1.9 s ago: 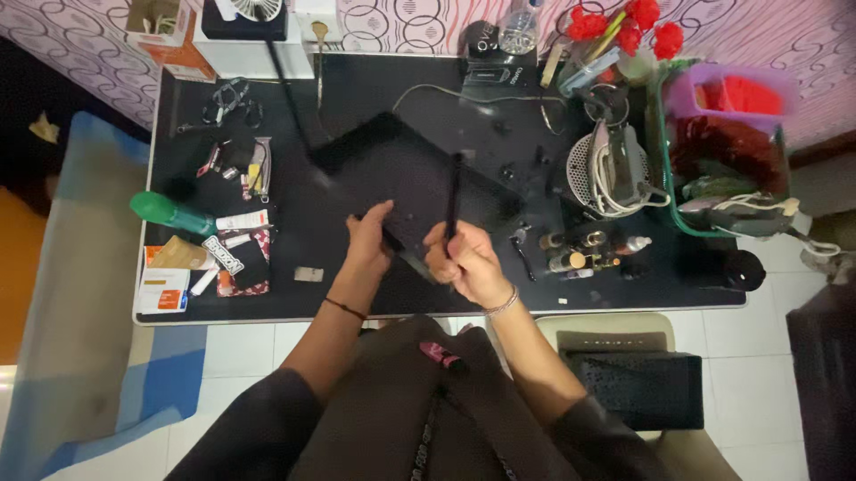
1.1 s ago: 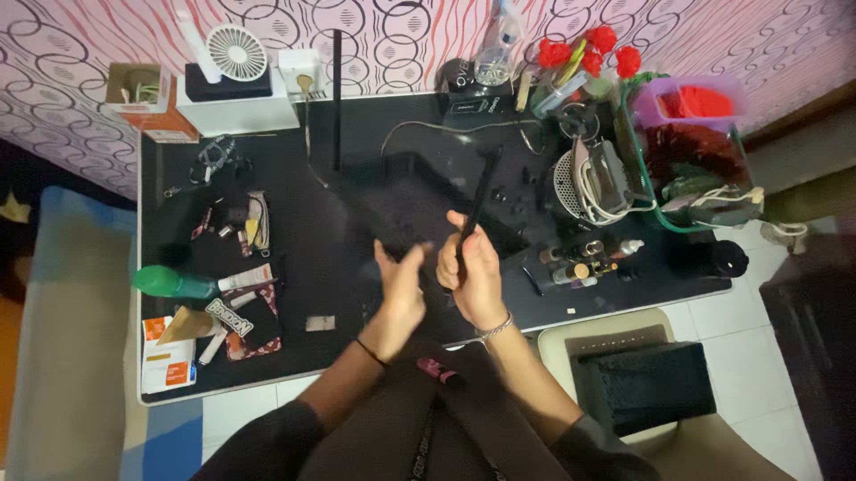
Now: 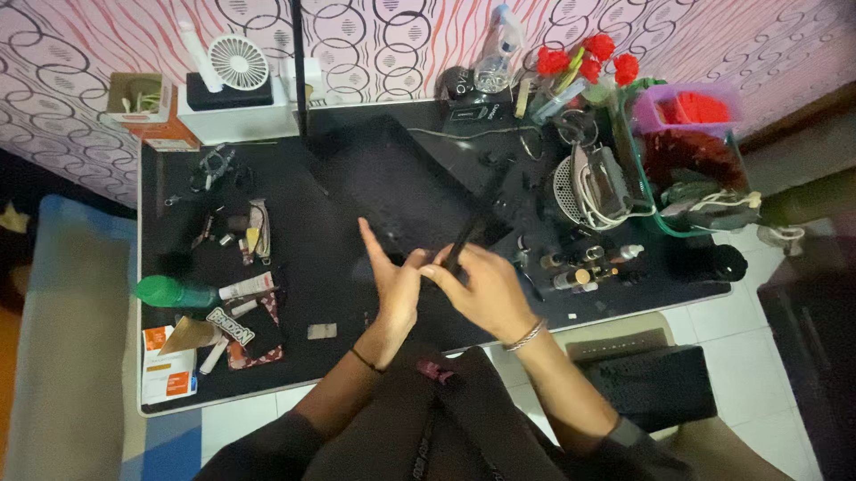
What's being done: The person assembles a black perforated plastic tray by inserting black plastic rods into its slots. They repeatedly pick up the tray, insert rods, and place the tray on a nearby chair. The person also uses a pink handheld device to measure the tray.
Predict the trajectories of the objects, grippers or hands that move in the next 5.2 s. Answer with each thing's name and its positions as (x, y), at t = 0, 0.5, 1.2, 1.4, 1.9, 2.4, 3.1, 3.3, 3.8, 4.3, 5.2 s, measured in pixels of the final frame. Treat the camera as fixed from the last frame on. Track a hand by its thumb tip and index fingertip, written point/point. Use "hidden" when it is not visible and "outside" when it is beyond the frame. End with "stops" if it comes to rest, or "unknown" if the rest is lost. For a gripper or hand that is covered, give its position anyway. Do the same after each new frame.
black perforated plastic tray: (401, 190) (409, 232) (386, 219) (386, 221) (396, 219) (403, 208) (401, 209) (407, 219) (306, 212) (405, 221) (558, 265)
black plastic rod: (477, 216) (472, 240) (468, 302) (469, 297) (450, 262) (414, 246) (403, 243) (419, 252) (523, 292) (640, 316) (647, 391)
black plastic rod: (300, 69) (367, 109) (481, 176) (471, 183) (477, 174) (495, 162) (492, 166) (499, 186) (516, 139) (530, 98) (677, 192)
left hand: (423, 251)/(362, 222) (428, 281)/(369, 232) (380, 285)/(366, 227) (375, 284)/(362, 221) (388, 263)/(376, 208) (394, 260)/(380, 209) (391, 264)/(377, 211) (395, 269)/(382, 217) (292, 238)/(248, 189) (332, 251)/(302, 197) (512, 281)/(500, 232)
right hand: (428, 272)/(439, 258) (425, 249)/(414, 245) (442, 264)/(403, 276) (431, 272)/(401, 262) (433, 251)/(412, 237) (413, 263)/(413, 238) (407, 261)/(409, 242) (411, 262)/(409, 249) (493, 263)/(478, 248) (681, 351)/(679, 348) (642, 392)/(636, 389)

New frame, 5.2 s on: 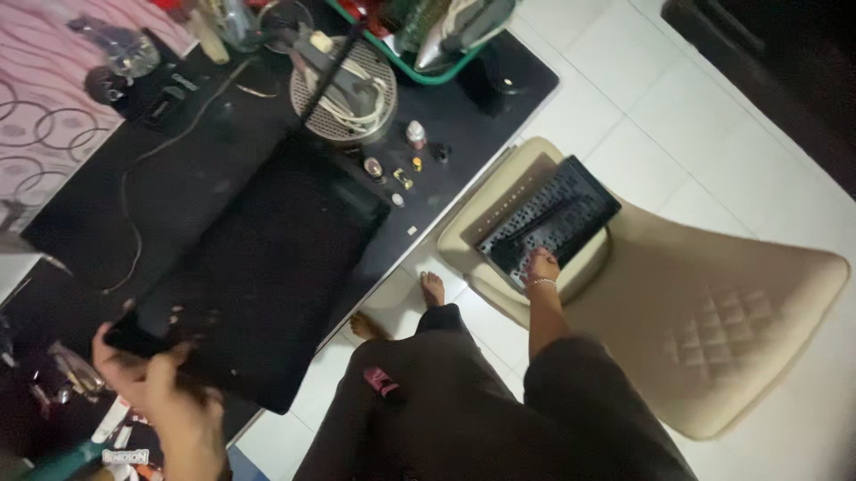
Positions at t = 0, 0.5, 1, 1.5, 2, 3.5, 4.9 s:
black perforated plastic tray: (261, 267) (224, 320) (19, 479) outside outside (217, 294) (72, 367)
black plastic rod: (330, 73) (348, 91) (91, 333) (131, 426) (148, 428) (553, 233) hidden
left hand: (181, 353)/(116, 326) (198, 393)/(136, 373) (93, 409)/(28, 375) (48, 408)/outside (67, 400)/outside (78, 352)/(71, 343) (151, 405)/(83, 379)
right hand: (537, 240)/(533, 239) (300, 119)/(295, 110) (18, 358)/(0, 358) (61, 387)/(53, 416) (56, 406)/(61, 426) (541, 243)/(556, 231) (251, 303)/(261, 260)

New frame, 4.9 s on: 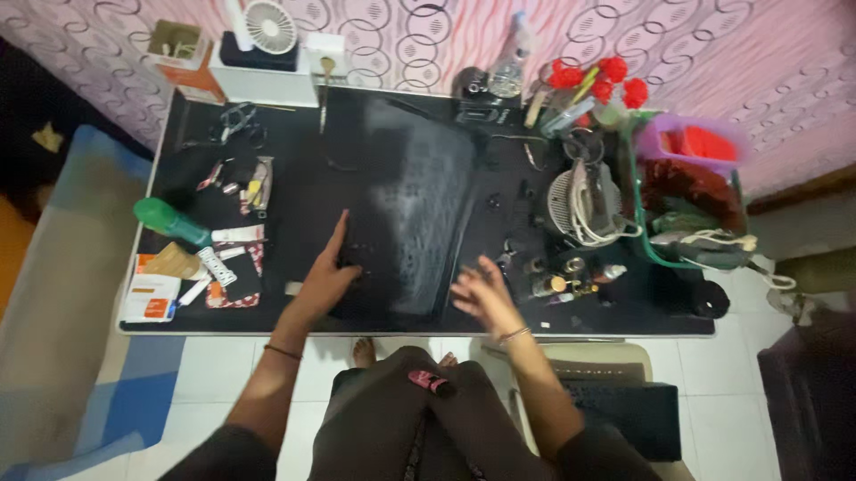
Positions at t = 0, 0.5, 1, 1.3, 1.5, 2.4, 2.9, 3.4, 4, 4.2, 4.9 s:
black perforated plastic tray: (408, 214) (377, 243) (384, 249) (390, 251) stops
pink handheld vape device: (429, 382) (429, 382) (429, 382) (429, 382) (429, 382) (429, 382) (390, 321) (436, 436) (469, 458) (469, 463) (468, 446)
left hand: (357, 272)/(345, 212) (302, 241)/(272, 212) (321, 285)/(313, 266) (326, 287)/(322, 272) (328, 290)/(325, 274) (318, 324)/(296, 296) (312, 335)/(305, 309) (313, 338)/(315, 321) stops
right hand: (469, 279)/(480, 257) (414, 273)/(412, 275) (401, 268)/(429, 277) (412, 274)/(456, 283) (417, 278)/(451, 279) (372, 369)/(341, 352) (347, 321)/(345, 307) (332, 361)/(357, 329) (310, 410)/(346, 371) (315, 413)/(348, 379) (305, 417)/(345, 376)

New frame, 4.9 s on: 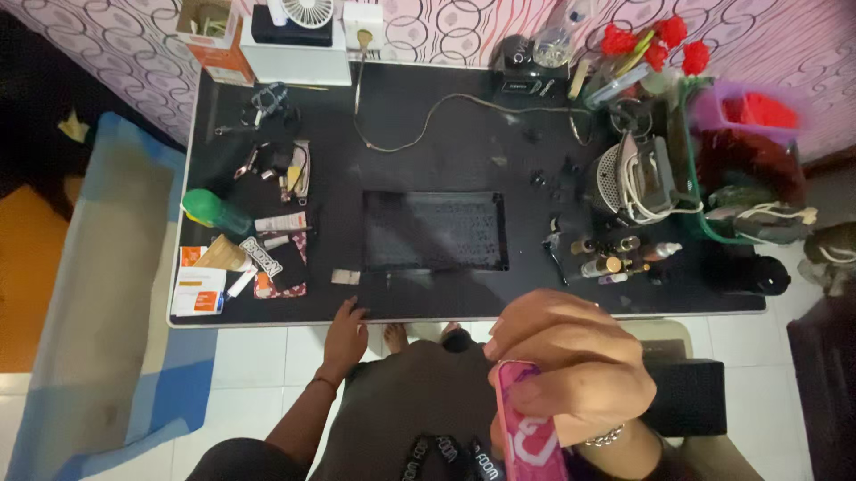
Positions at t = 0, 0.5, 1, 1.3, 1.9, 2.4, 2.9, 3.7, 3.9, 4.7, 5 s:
pink handheld vape device: (528, 428) (480, 392) (449, 332) (452, 345) (412, 374) (605, 478) outside outside outside (497, 333) (396, 351)
left hand: (363, 325)/(365, 309) (363, 321)/(366, 307) (362, 320)/(365, 305) (365, 321)/(368, 308) (385, 313)/(386, 293) (384, 293)/(388, 282) (462, 308)/(468, 306) (548, 336)/(550, 334) (552, 328)/(552, 326) (437, 306)/(437, 304) (439, 309)/(438, 304)
right hand: (483, 434)/(515, 389) (459, 361)/(470, 346) (449, 321)/(449, 293) (453, 328)/(453, 305) (495, 385)/(488, 357) outside outside outside outside (547, 342)/(546, 326) (490, 353)/(483, 334)

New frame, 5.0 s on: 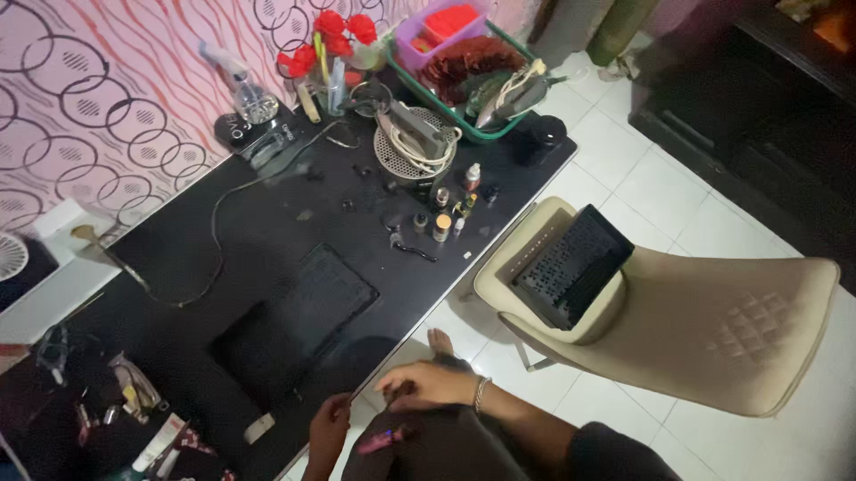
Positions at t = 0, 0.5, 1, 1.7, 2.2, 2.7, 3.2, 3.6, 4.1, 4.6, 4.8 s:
left hand: (350, 398)/(351, 390) (372, 375)/(374, 370) (407, 341)/(408, 340) (453, 309)/(447, 294) (447, 311)/(454, 306) (454, 327)/(448, 308) (450, 330)/(443, 319) (446, 346)/(440, 340) (394, 404)/(388, 393) (367, 478)/(369, 475) outside
right hand: (392, 409)/(381, 396) (392, 387)/(385, 391) (431, 341)/(422, 347) (463, 281)/(462, 282) (518, 280)/(516, 282) (494, 277)/(490, 278) (499, 272)/(496, 272) (496, 286)/(500, 290) (457, 318)/(453, 317) (460, 364)/(460, 360) (450, 376)/(443, 372)

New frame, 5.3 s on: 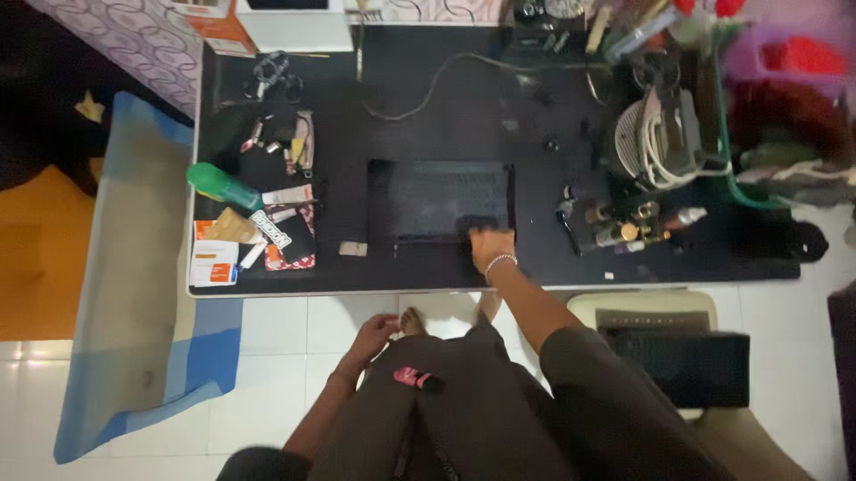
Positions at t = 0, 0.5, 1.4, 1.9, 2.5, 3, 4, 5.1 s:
black perforated plastic tray: (440, 202) (419, 215) (414, 194) (431, 204) (437, 207) (427, 191) (430, 130) (418, 142)
left hand: (404, 319)/(404, 310) (411, 284)/(390, 287) (378, 257)/(358, 249) (376, 258)/(349, 232) (384, 276)/(355, 240) (388, 255)/(370, 232) (449, 265)/(442, 225) (288, 201)/(249, 178)
right hand: (479, 245)/(475, 234) (443, 243)/(441, 226) (460, 247)/(453, 209) (457, 277)/(463, 236) (485, 272)/(487, 233) (462, 218)/(456, 217) (481, 207)/(470, 182) (466, 213)/(454, 187)

